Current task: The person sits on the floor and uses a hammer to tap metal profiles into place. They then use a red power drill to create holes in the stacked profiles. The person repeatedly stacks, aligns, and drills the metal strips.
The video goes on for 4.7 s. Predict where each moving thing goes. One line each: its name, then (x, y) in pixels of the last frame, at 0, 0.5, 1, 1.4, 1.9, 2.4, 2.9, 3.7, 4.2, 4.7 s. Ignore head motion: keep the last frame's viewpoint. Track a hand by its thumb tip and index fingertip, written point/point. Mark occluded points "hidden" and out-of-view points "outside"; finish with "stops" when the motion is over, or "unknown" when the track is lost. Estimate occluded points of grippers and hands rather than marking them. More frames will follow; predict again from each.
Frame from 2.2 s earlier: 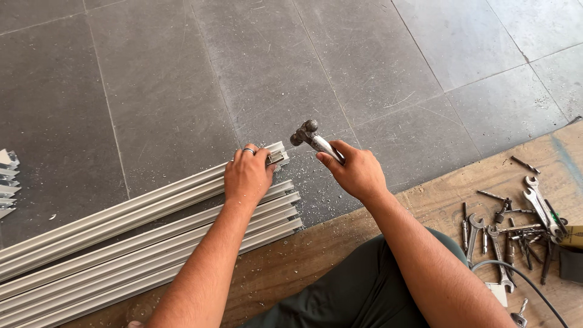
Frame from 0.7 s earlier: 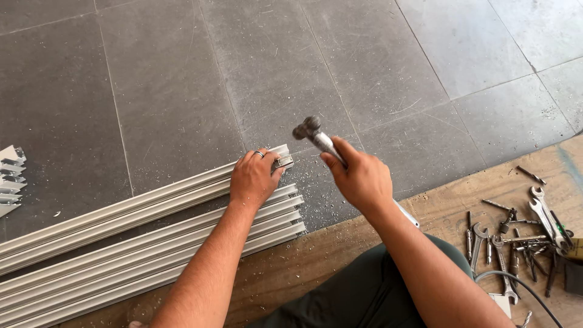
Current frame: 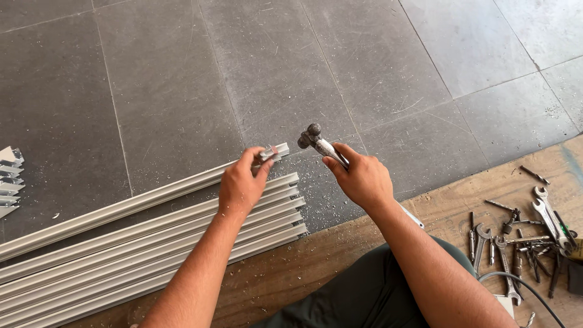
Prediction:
ball-peen hammer with silver handle: (333, 155) (335, 155) (333, 155) (333, 155) (306, 150) (341, 143) (343, 144) (374, 155) stops
small metal jig with red-brown face: (268, 154) (277, 149) (279, 147) (280, 148) (279, 152) (278, 146) (273, 140) (300, 139) stops
long white aluminium profile: (146, 199) (146, 199) (149, 198) (149, 198) (146, 202) (145, 200) (154, 198) (164, 210) (176, 211) (176, 211)
left hand: (272, 163)/(263, 153) (275, 158)/(270, 147) (277, 158)/(273, 146) (279, 158)/(274, 147) (278, 158)/(273, 147) (280, 154)/(274, 143) (274, 149)/(269, 138) (257, 183)/(249, 179) (267, 194)/(253, 172) (265, 194)/(250, 172)
right hand: (324, 159)/(334, 146) (326, 160)/(336, 148) (325, 160)/(335, 148) (326, 162)/(336, 149) (305, 160)/(307, 132) (338, 150)/(345, 133) (339, 151)/(348, 133) (433, 148)/(446, 131) outside outside

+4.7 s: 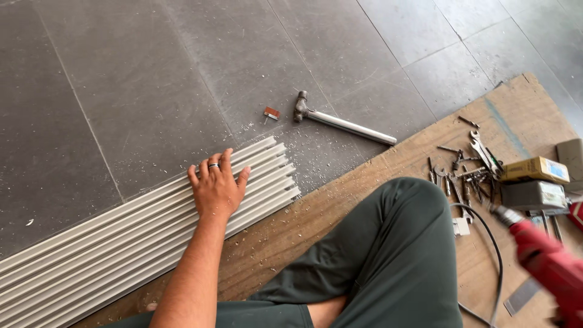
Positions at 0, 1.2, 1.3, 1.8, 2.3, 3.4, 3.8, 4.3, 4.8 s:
red corded power drill: (549, 260) (340, 181) (342, 180) (338, 181) (324, 183) (304, 189) (302, 189) (311, 180) (317, 178)
left hand: (246, 167)/(226, 149) (251, 166)/(233, 150) (252, 167)/(233, 150) (253, 167)/(235, 150) (256, 167)/(235, 148) (259, 170)/(233, 150) (250, 158)/(226, 152) (251, 160)/(226, 152) (261, 164)/(227, 144)
right hand: (506, 258)/(532, 219) (352, 201)/(336, 162) (355, 201)/(338, 161) (350, 201)/(335, 163) (348, 194)/(308, 170) (340, 193)/(297, 184) (333, 196)/(296, 185) (345, 187)/(296, 170) (349, 190)/(304, 170)

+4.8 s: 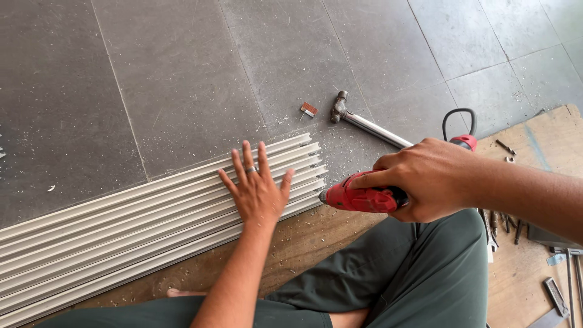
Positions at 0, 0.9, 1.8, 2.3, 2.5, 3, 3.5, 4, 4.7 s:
red corded power drill: (363, 195) (368, 173) (354, 172) (354, 170) (358, 170) (355, 170) (358, 170) (353, 185) (355, 176)
left hand: (289, 167)/(255, 142) (294, 176)/(262, 148) stops
right hand: (398, 213)/(348, 184) (389, 194)/(359, 155) (372, 191)/(340, 159) (374, 189)/(340, 155) (375, 190)/(345, 154) (375, 189)/(342, 155) (378, 189)/(344, 154) (380, 198)/(335, 170) (377, 194)/(336, 161)

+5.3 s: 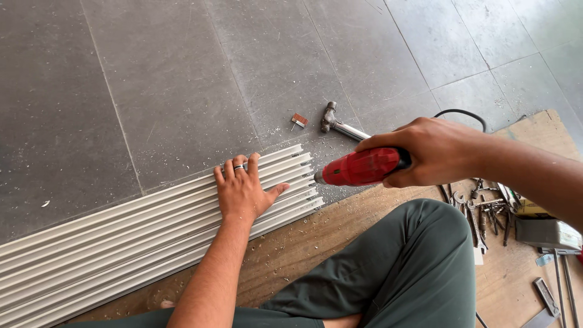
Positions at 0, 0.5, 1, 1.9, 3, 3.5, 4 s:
red corded power drill: (364, 167) (357, 166) (355, 164) (343, 176) (369, 155) (354, 156) (348, 153)
right hand: (380, 188)/(354, 148) (374, 184)/(349, 147) (370, 181)/(348, 145) (374, 186)/(329, 163) (386, 171)/(362, 132) (367, 173)/(349, 134) (360, 171)/(343, 133)

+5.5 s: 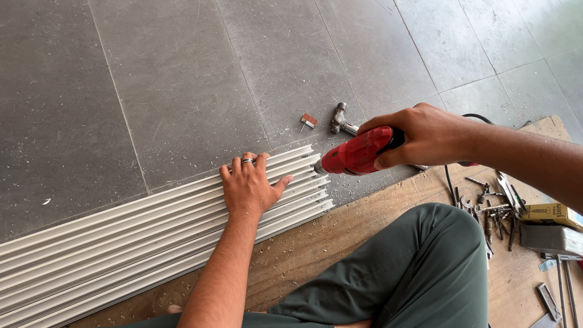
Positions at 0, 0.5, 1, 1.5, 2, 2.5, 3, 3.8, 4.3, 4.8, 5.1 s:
red corded power drill: (361, 152) (359, 163) (351, 167) (347, 177) (377, 148) (370, 145) (363, 144) (362, 142) (350, 145) (355, 156) (354, 158)
left hand: (290, 179)/(262, 156) (290, 179)/(263, 156) (292, 181)/(264, 158) (290, 180)/(264, 157) (289, 175)/(262, 157) (284, 168)/(264, 158) (282, 168)/(266, 157) (282, 168)/(266, 157) (282, 167)/(266, 156) (288, 167)/(271, 157) (288, 168)/(272, 157)
right hand: (372, 167)/(360, 131) (378, 181)/(348, 146) (378, 180)/(334, 155) (382, 180)/(332, 170) (399, 170)/(363, 132) (387, 166)/(362, 125) (379, 163)/(355, 125) (378, 160)/(355, 123) (364, 164)/(344, 132) (382, 172)/(339, 143) (387, 168)/(337, 149)

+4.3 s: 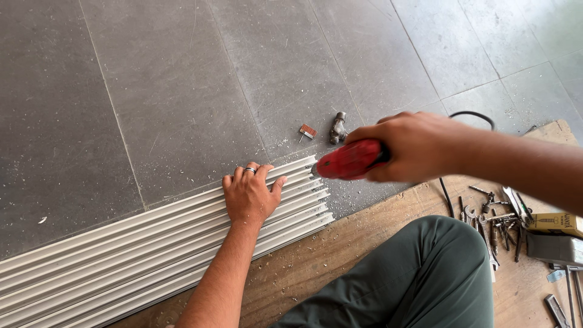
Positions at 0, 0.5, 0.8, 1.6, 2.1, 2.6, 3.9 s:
red corded power drill: (352, 160) (357, 172) (356, 173) (345, 170) (374, 149) (364, 148) (345, 156)
right hand: (366, 180)/(345, 146) (385, 188)/(340, 158) (390, 184)/(339, 164) (381, 166)/(334, 173) (393, 170)/(352, 134) (381, 168)/(356, 131) (371, 165)/(328, 142)

